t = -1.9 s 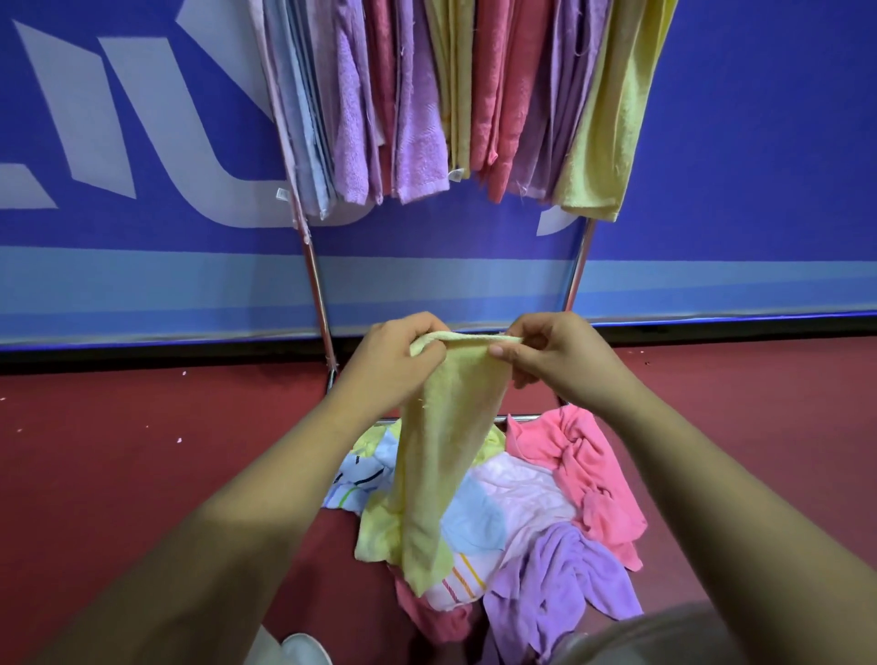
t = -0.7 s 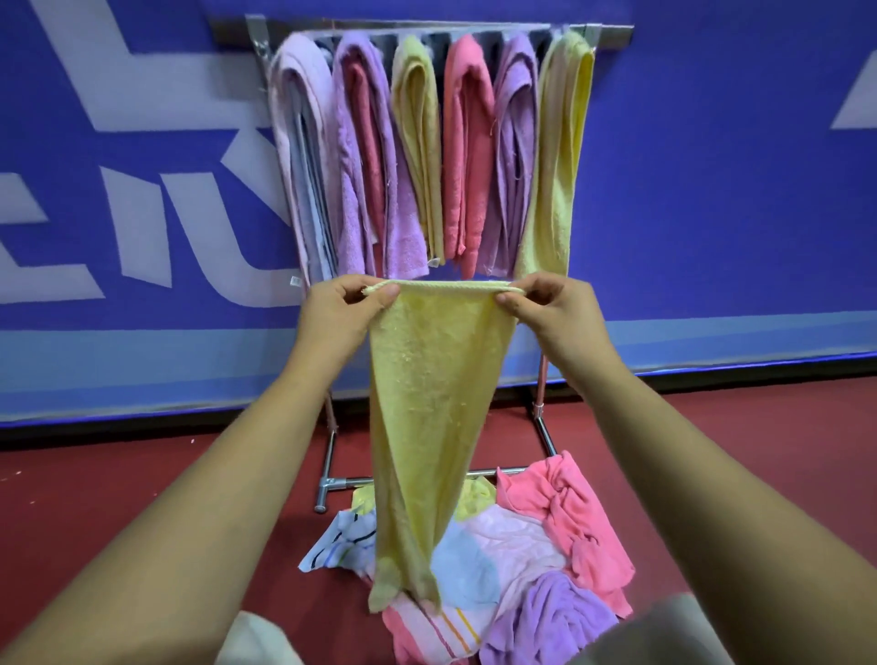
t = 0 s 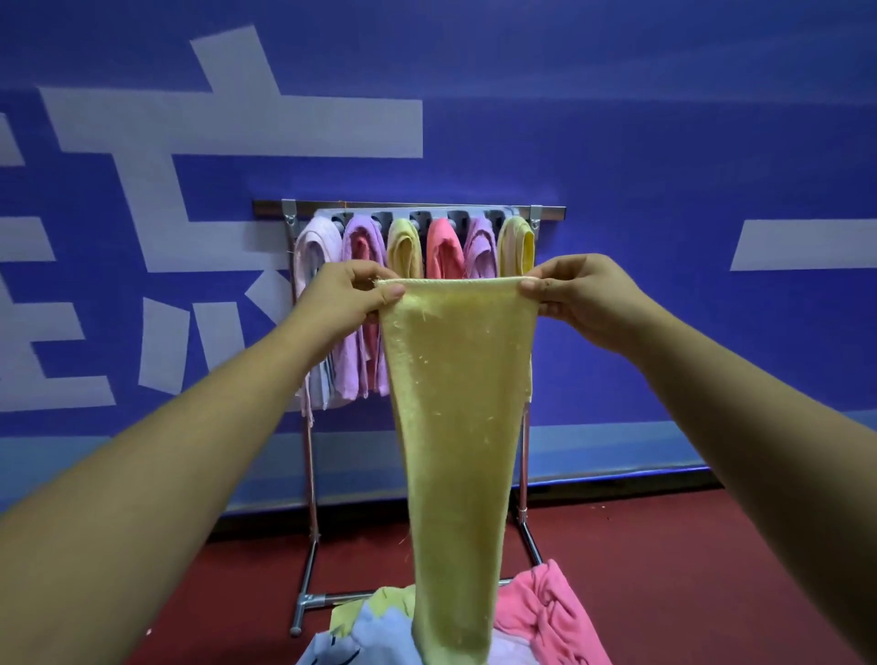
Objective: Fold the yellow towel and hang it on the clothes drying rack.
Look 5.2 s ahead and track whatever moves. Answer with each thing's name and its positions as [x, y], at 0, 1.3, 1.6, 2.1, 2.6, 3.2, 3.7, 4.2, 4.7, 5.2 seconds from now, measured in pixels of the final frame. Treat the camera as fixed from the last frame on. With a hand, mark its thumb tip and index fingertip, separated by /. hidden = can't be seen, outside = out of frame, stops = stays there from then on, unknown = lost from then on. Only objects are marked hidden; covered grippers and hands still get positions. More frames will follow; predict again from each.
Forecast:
pale yellow towel: [456, 452] [421, 456] [401, 458] [435, 463] [437, 452] [421, 460] [443, 467] [440, 458] [417, 456] [445, 427]
left hand: [401, 290]/[404, 284] [448, 316]/[442, 318] [439, 289]/[429, 289] [415, 312]/[412, 321] [428, 296]/[423, 298] [432, 306]/[430, 304] [437, 470]/[441, 455] [435, 494]/[428, 486] [444, 392]/[455, 385] [435, 410]/[443, 423]
right hand: [519, 290]/[524, 290] [473, 291]/[481, 282] [457, 293]/[441, 297] [448, 303]/[455, 309] [467, 297]/[489, 303] [439, 313]/[441, 315] [439, 277]/[440, 282] [514, 265]/[537, 276] [465, 377]/[459, 389] [470, 351]/[469, 358]

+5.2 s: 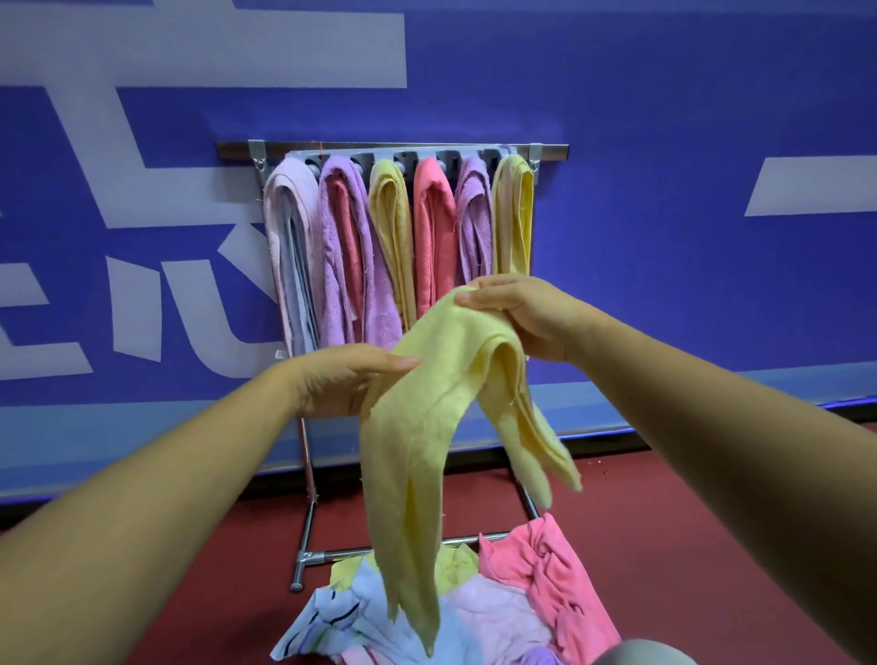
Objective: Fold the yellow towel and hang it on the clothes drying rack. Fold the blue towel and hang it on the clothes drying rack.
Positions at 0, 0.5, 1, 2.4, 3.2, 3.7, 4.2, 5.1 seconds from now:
pale yellow towel: [432, 391] [434, 287] [390, 218] [383, 242] [384, 250] [388, 254] [390, 249] hidden
light blue striped towel: [367, 617] [367, 617] [367, 617] [367, 617] [367, 617] [367, 617] [367, 617] [395, 629]
left hand: [418, 372]/[431, 386] [428, 270]/[445, 281] [386, 209]/[394, 224] [373, 197]/[375, 160] [376, 212]/[370, 183] [382, 253]/[369, 219] [388, 364]/[387, 349] [390, 627]/[382, 613]
right hand: [459, 304]/[458, 312] [455, 278]/[441, 288] [417, 207]/[413, 219] [400, 204]/[402, 195] [403, 218]/[396, 212] [413, 247]/[399, 232] [415, 350]/[413, 336] [433, 632]/[439, 625]

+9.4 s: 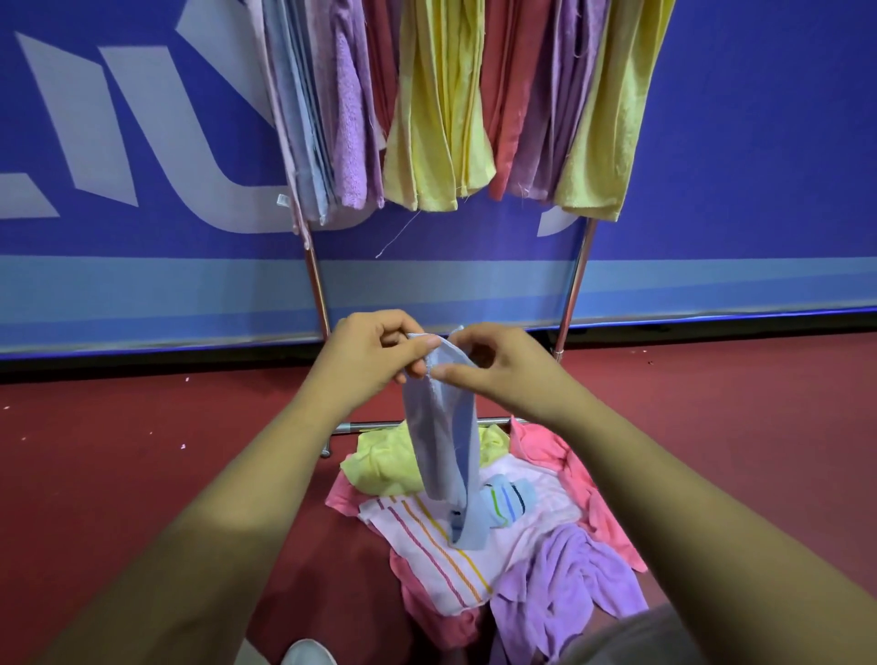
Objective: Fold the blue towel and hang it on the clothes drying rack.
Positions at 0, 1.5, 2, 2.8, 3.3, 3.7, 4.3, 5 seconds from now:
light blue striped towel: [448, 439] [484, 230] [569, 276] [639, 293] [612, 306] [569, 286] [611, 288] [647, 285]
left hand: [435, 338]/[430, 348] outside outside outside outside outside outside outside
right hand: [438, 368]/[449, 373] outside outside outside outside outside outside outside

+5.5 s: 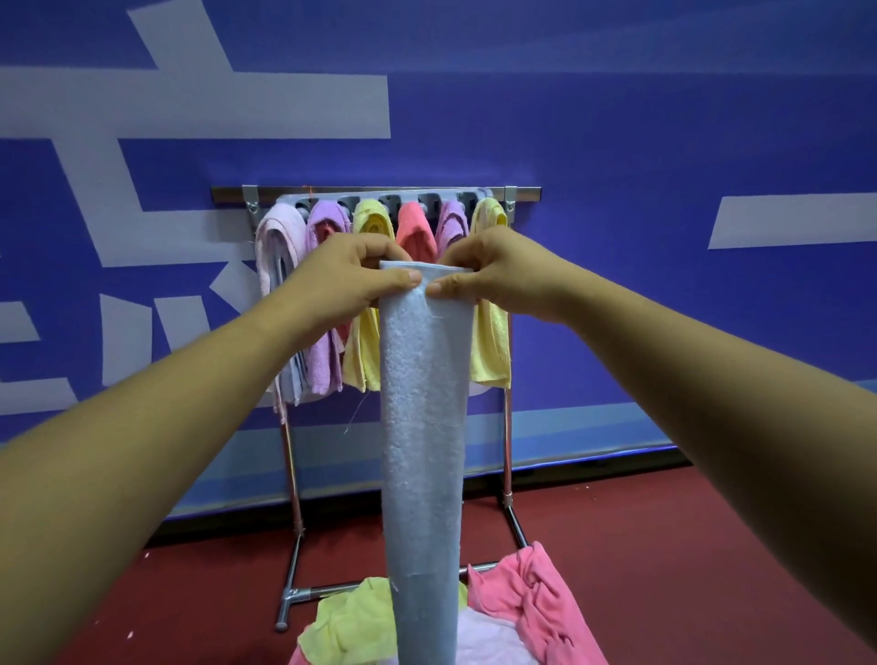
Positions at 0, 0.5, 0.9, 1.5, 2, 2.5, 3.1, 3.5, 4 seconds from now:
light blue striped towel: [422, 452] [412, 440] [412, 452] [386, 432] [436, 363] [436, 312] [405, 250] [408, 286] [403, 299]
left hand: [418, 273]/[418, 275] [424, 435]/[413, 415] [413, 463]/[412, 455] [408, 340]/[423, 336] [410, 325]/[423, 331] [413, 266]/[413, 286] [400, 189]/[400, 188] [398, 203]/[397, 200] [426, 236]/[413, 224]
right hand: [427, 286]/[442, 294] [419, 253]/[421, 258] [492, 261]/[502, 262] [408, 323]/[382, 345] [467, 326]/[469, 329] [452, 248]/[448, 252] [425, 189]/[435, 195] [434, 197]/[428, 199] [422, 244]/[421, 244]

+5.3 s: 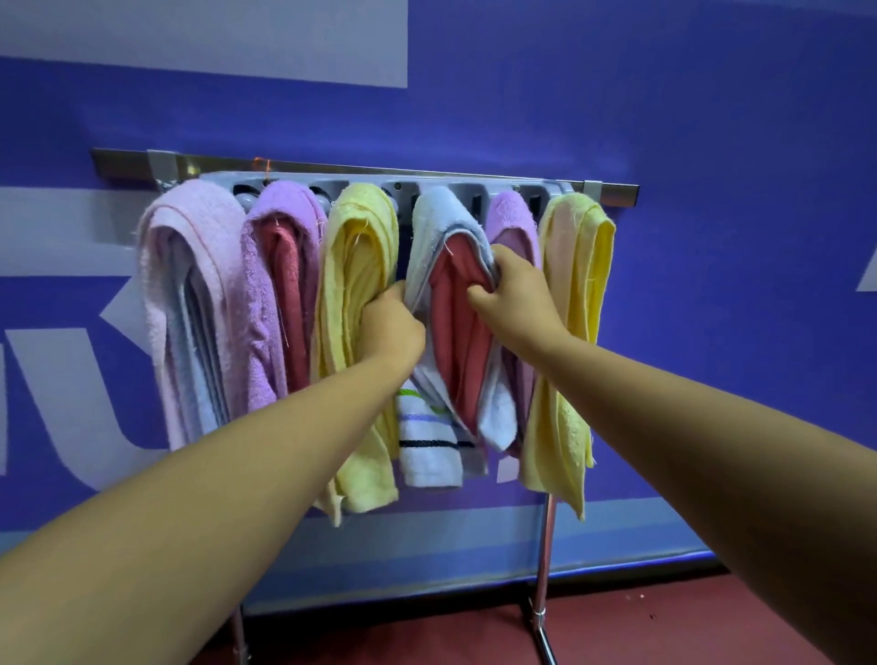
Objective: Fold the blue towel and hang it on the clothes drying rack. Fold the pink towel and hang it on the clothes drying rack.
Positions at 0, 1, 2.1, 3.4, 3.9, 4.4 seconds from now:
left hand: [409, 317]/[417, 292] [405, 598]/[393, 524] outside outside outside outside
right hand: [478, 288]/[485, 285] [439, 579]/[451, 512] outside outside outside outside

